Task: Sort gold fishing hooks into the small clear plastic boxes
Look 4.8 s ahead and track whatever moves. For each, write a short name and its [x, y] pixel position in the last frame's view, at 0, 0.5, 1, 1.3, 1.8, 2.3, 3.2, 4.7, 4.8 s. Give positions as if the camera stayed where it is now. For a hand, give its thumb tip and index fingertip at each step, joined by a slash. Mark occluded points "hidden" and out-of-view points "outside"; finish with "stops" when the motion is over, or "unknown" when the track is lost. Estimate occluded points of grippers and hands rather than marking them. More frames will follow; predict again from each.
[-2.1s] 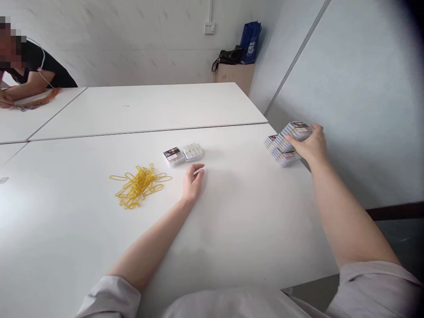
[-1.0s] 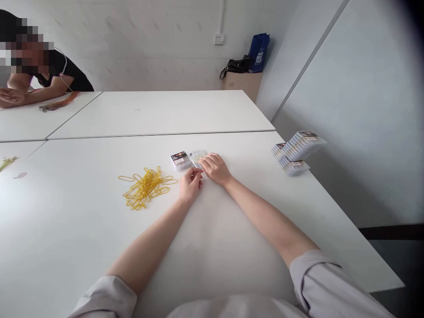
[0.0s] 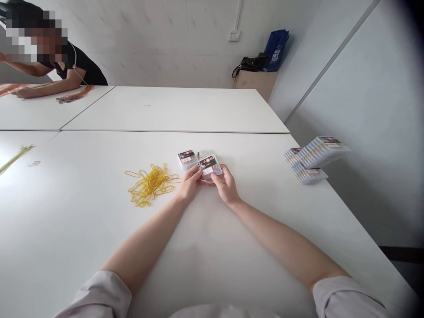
left hand: [206, 169]/[208, 166] [204, 168]/[209, 169] [212, 171]/[210, 170] [208, 167]/[209, 172] [204, 166]/[208, 175] [205, 168]/[209, 165] [212, 171]/[208, 157] [213, 172]/[213, 167] [212, 173]/[213, 169]

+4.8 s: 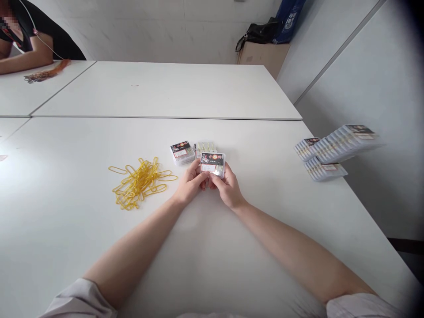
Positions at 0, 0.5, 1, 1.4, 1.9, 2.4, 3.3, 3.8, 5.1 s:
small clear hinged box of gold hooks with black label: [213, 163] [211, 166] [210, 167] [210, 167] [210, 167] [210, 167] [210, 167] [209, 164] [203, 170]
left hand: [211, 171]/[212, 165] [205, 165]/[205, 177] [203, 163]/[202, 182] [208, 167]/[204, 178] [207, 167]/[204, 181] [206, 167]/[203, 182] [210, 171]/[206, 177] [202, 168]/[201, 150] [192, 167]/[204, 162]
right hand: [209, 173]/[209, 167] [207, 176]/[208, 170] [207, 178]/[208, 171] [208, 177]/[208, 170] [208, 179]/[208, 170] [207, 178]/[207, 170] [207, 176]/[208, 171] [204, 177]/[221, 148] [201, 184]/[223, 151]

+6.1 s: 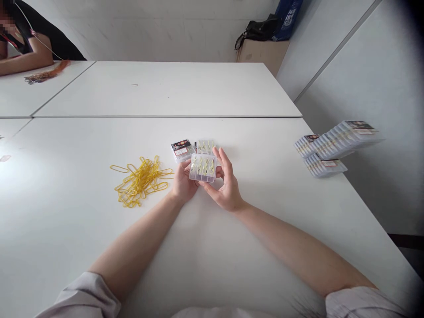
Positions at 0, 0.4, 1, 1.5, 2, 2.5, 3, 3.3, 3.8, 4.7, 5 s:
small clear hinged box of gold hooks with black label: [203, 167] [203, 167] [206, 165] [204, 171] [203, 168] [206, 173] [205, 172] [214, 164] [214, 162] [211, 166] [208, 163]
left hand: [192, 160]/[209, 160] [192, 160]/[209, 159] [194, 161]/[213, 164] [207, 169]/[213, 164] [212, 170]/[210, 165] [215, 175]/[216, 169] [217, 176]/[215, 168] [208, 166]/[213, 158] [210, 163]/[211, 156] unknown
right hand: [202, 181]/[220, 149] [202, 182]/[219, 149] [204, 178]/[221, 152] [212, 175]/[201, 163] [219, 172]/[210, 172] [220, 176]/[219, 178] [223, 174]/[221, 179] [213, 169]/[214, 160] [217, 160]/[214, 156] [218, 162]/[216, 156] [224, 158]/[212, 160]

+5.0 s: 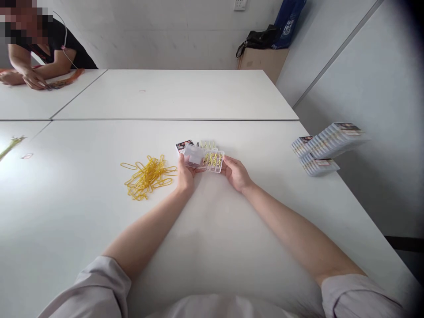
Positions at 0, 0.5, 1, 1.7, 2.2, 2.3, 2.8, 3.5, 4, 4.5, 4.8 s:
small clear hinged box of gold hooks with black label: [209, 161] [206, 162] [207, 158] [214, 167] stops
left hand: [181, 150]/[198, 150] [177, 151]/[189, 146] [200, 155]/[205, 153] [211, 162]/[214, 164] [215, 164]/[215, 165] [216, 167]/[217, 164] [216, 167]/[218, 164] [217, 169]/[217, 166] [216, 169]/[216, 167] [218, 169]/[219, 168] [217, 168]/[219, 169]
right hand: [224, 155]/[213, 157] [221, 158]/[219, 165] [219, 162]/[219, 165] [216, 163]/[212, 162] [215, 165]/[211, 161] [214, 165]/[211, 161] [214, 166]/[210, 162] [214, 169]/[214, 167] [214, 170]/[218, 159] [220, 161]/[229, 172] [221, 160]/[232, 172]

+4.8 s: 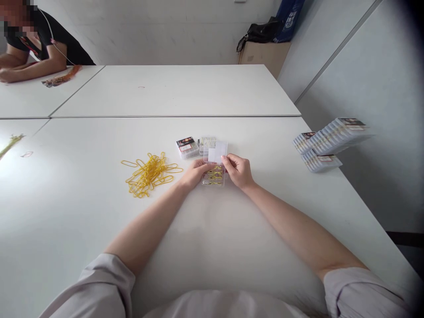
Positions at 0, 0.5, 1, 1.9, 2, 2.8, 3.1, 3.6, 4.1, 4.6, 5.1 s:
left hand: [218, 165]/[220, 166] [217, 163]/[218, 161] [218, 162]/[219, 161] [215, 163]/[218, 161] [208, 159]/[215, 160] [217, 165]/[220, 162] [217, 165]/[219, 163] [217, 164]/[219, 163] [218, 166]/[218, 165] [219, 175]/[221, 160] [218, 172]/[216, 159]
right hand: [222, 157]/[233, 169] [222, 155]/[224, 168] [216, 161]/[219, 167] [217, 161]/[222, 166] [218, 160]/[223, 165] [216, 162]/[223, 167] [216, 164]/[223, 167] [216, 163]/[222, 166] [216, 166]/[221, 167] [217, 163]/[222, 166] [213, 167]/[218, 165]

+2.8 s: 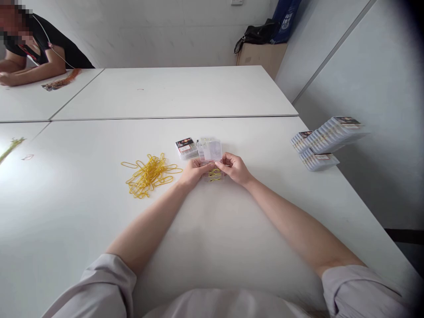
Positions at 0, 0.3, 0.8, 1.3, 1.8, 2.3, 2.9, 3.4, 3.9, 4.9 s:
left hand: [216, 165]/[219, 162] [216, 165]/[218, 163] [216, 164]/[218, 163] [217, 166]/[217, 165] [218, 175]/[220, 160] [217, 172]/[215, 159] [216, 170]/[214, 159] stops
right hand: [215, 162]/[222, 167] [215, 164]/[222, 167] [215, 163]/[221, 166] [216, 166]/[220, 167] [216, 163]/[221, 166] [213, 167]/[217, 165] stops

